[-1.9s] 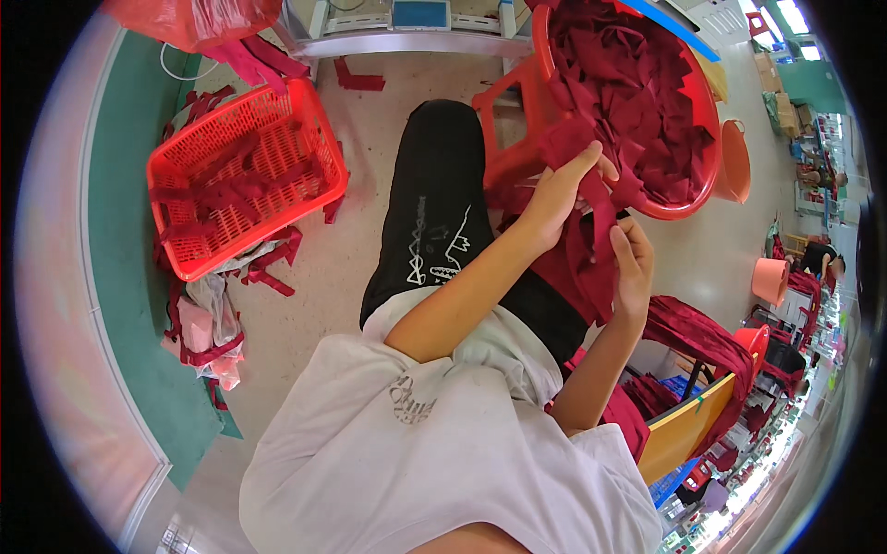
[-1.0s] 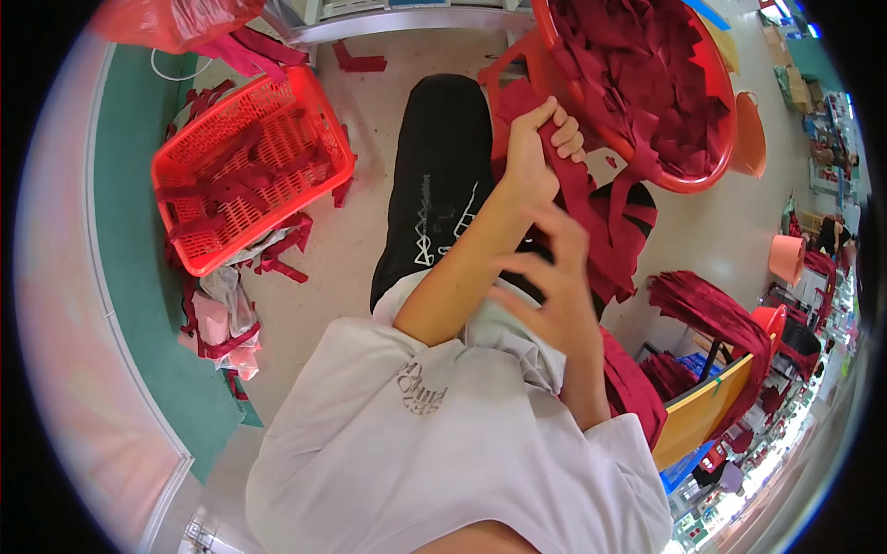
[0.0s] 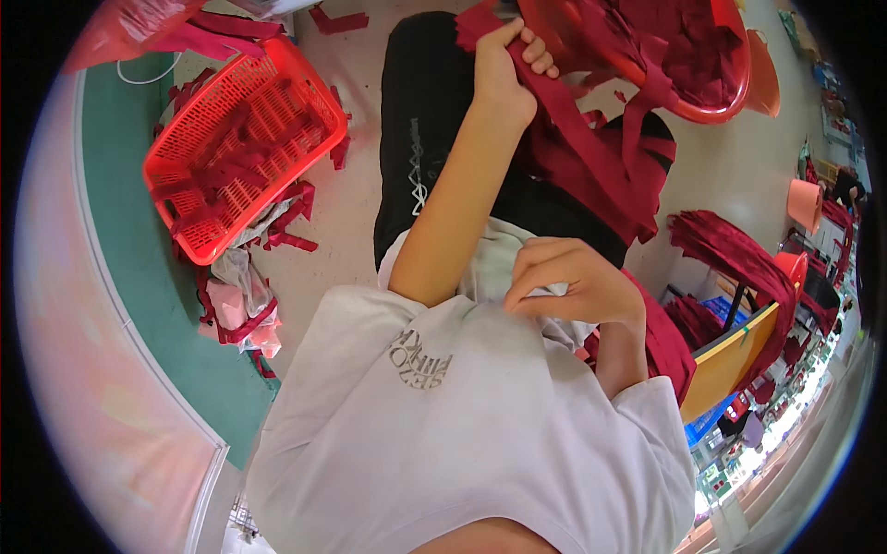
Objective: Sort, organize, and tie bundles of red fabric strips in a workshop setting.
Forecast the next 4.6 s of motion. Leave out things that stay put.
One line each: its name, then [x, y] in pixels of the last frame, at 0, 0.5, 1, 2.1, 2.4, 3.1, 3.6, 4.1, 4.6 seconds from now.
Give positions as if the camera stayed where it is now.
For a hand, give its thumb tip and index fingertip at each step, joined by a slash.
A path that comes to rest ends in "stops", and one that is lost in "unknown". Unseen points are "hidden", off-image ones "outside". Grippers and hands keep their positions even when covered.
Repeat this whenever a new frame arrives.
right hand: [522, 300]/[515, 293] [506, 346]/[496, 342] [496, 371]/[491, 365] [488, 347]/[496, 336] [530, 293]/[535, 285] [491, 346]/[490, 338] [595, 192]/[603, 221] [511, 263]/[517, 250] [520, 262]/[521, 255]

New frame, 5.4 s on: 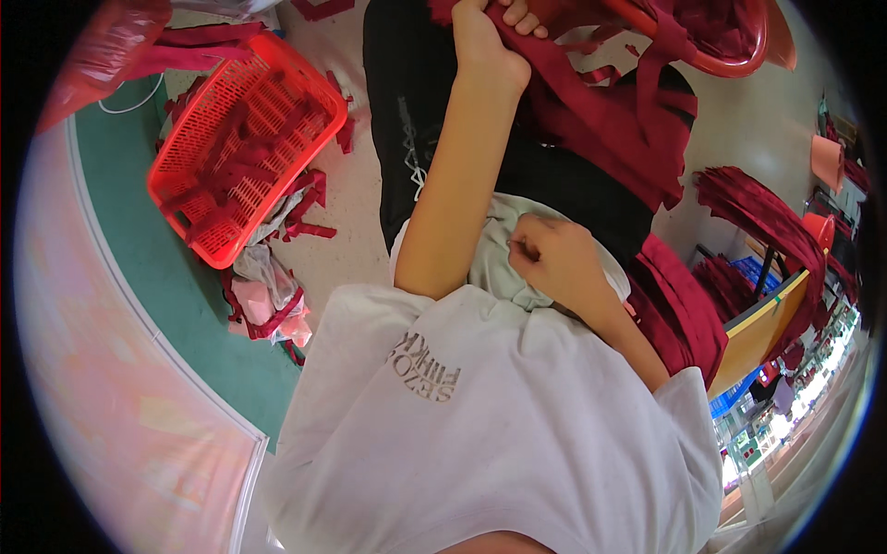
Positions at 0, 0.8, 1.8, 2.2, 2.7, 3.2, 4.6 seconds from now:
bundle of long red fabric strips: [593, 116] [607, 118] [611, 110] [605, 110] [612, 108] [632, 141] [667, 266]
left hand: outside outside outside outside outside outside/[552, 22] [720, 155]/[702, 159]
right hand: [522, 250]/[527, 243] [545, 274]/[538, 258] [535, 264]/[524, 248] [553, 277]/[540, 259] [526, 267]/[515, 252] [518, 268]/[513, 254] [491, 228]/[495, 216]

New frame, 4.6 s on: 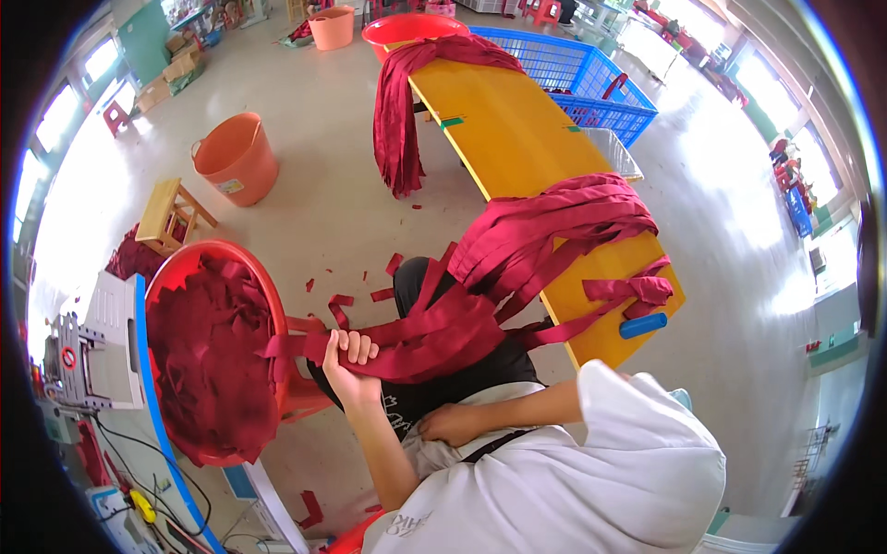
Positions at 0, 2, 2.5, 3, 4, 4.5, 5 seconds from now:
bundle of long red fabric strips: [430, 339] [383, 110] [462, 93] [573, 85] [406, 252] [372, 250] [466, 263]
right hand: [449, 440]/[442, 437] [451, 47]/[447, 43] unknown

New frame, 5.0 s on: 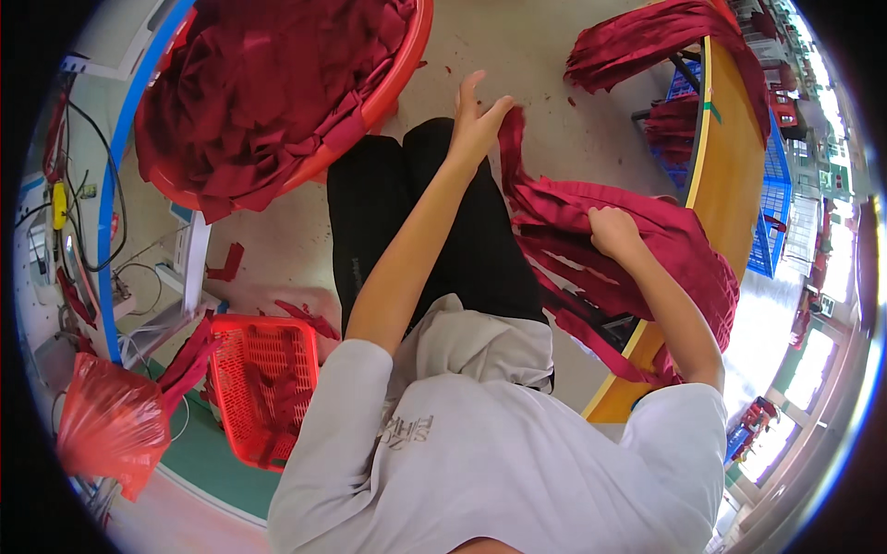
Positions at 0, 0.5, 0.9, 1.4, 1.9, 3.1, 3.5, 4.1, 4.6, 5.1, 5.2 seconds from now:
bundle of long red fabric strips: [589, 211] [608, 211] [606, 205] hidden hidden hidden hidden hidden hidden hidden hidden
single red fabric tie strip: [658, 377] [658, 377] [658, 377] [658, 377] [663, 374] [763, 399] [755, 432] [616, 433] [636, 428] [625, 508] [629, 462]
blue plastic tube: [648, 419] [648, 419] [648, 419] [648, 419] [648, 419] [648, 419] [648, 419] [648, 419] [666, 448] [671, 483] [662, 434]
left hand: [509, 101]/[482, 75] [493, 110]/[497, 103] [494, 112]/[505, 110] [483, 148]/[489, 144] [552, 205]/[560, 204] [624, 402]/[643, 386] [612, 408]/[631, 394] [614, 406]/[633, 393] [604, 416]/[626, 404] [585, 438]/[602, 428] [585, 436]/[602, 427]
right hand: [600, 227]/[599, 219] [588, 219]/[590, 216] [580, 222]/[581, 217] [663, 318]/[665, 307] [669, 396]/[674, 385] [821, 434]/[829, 423] [756, 531]/[765, 523] [622, 453]/[633, 450] [679, 450]/[671, 452] [678, 487]/[668, 494] [672, 440]/[664, 446]

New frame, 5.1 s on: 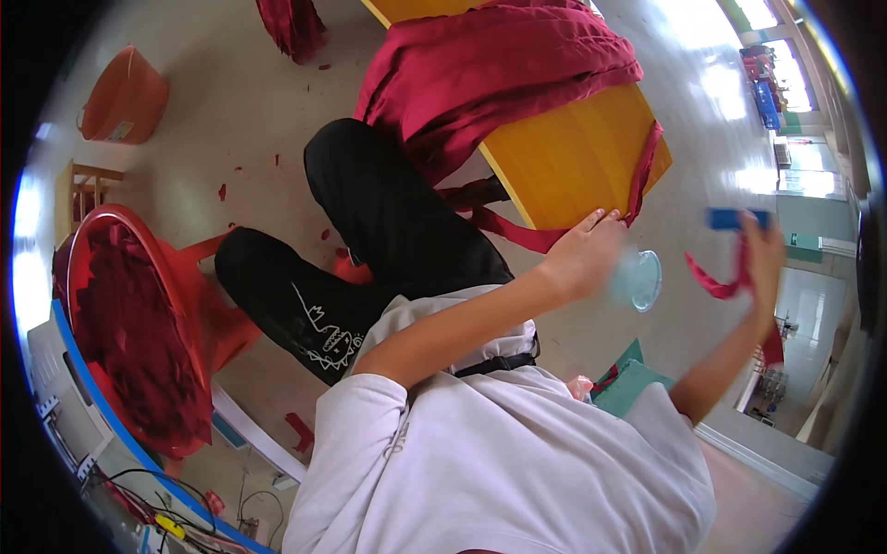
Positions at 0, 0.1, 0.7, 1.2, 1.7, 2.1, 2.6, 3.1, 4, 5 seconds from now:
large pile of red fabric strips: [492, 72] [492, 72] [492, 72] [492, 72] [492, 72] [492, 72] [492, 72] [492, 72] [502, 82] [522, 61]
single red fabric tie strip: [723, 287] [673, 247] [652, 219] [647, 252] [636, 256] [553, 238] [568, 230] [595, 173] [519, 152] [550, 150]
blue plastic tube: [739, 219] [670, 192] [644, 169] stops
left hand: [607, 272]/[614, 247] [605, 271]/[612, 245] [593, 251]/[607, 216] [625, 275]/[632, 239] [582, 290]/[585, 284] [445, 223]/[434, 214] [586, 199]/[586, 183] [552, 24]/[534, 23] [551, 47]/[489, 40] [535, 72]/[545, 53]
right hand: [751, 215]/[750, 229] [689, 185]/[690, 196] [649, 163]/[652, 166] [673, 257]/[673, 240] [745, 257]/[745, 241] [685, 274]/[680, 258] [579, 261]/[574, 210] [610, 134]/[594, 135] [557, 82]/[542, 69] [600, 120]/[583, 109]

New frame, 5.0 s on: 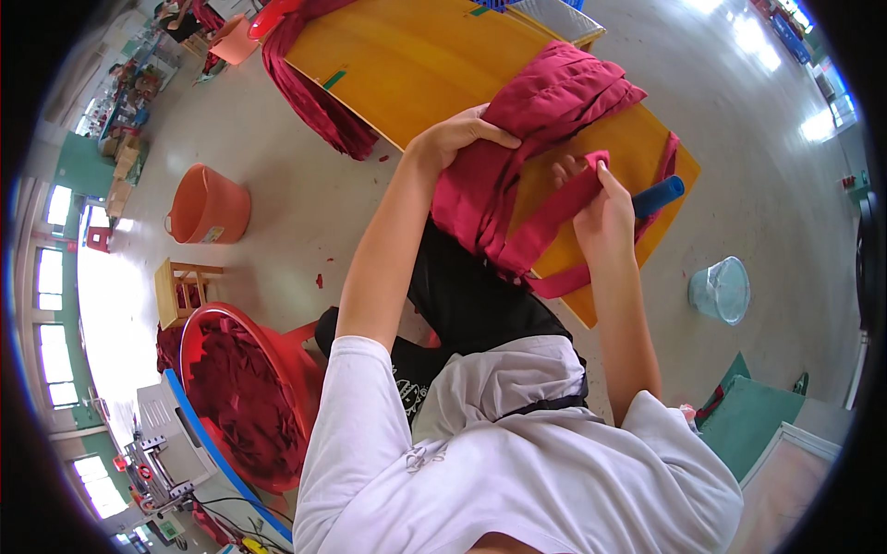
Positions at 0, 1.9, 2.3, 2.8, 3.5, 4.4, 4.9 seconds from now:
single red fabric tie strip: [557, 211] hidden [469, 98] [460, 87] [462, 76] [609, 113] [650, 134]
left hand: [518, 144]/[530, 116] [493, 95]/[510, 108] [465, 96]/[479, 95] [476, 92]/[456, 101] [428, 50]/[445, 53] outside [474, 47]/[471, 50]
right hand: [599, 162]/[582, 155] [529, 119]/[533, 101] [527, 123]/[529, 108] [527, 126]/[525, 115] [558, 131]/[549, 124] [662, 86]/[659, 89] [703, 141]/[701, 141]

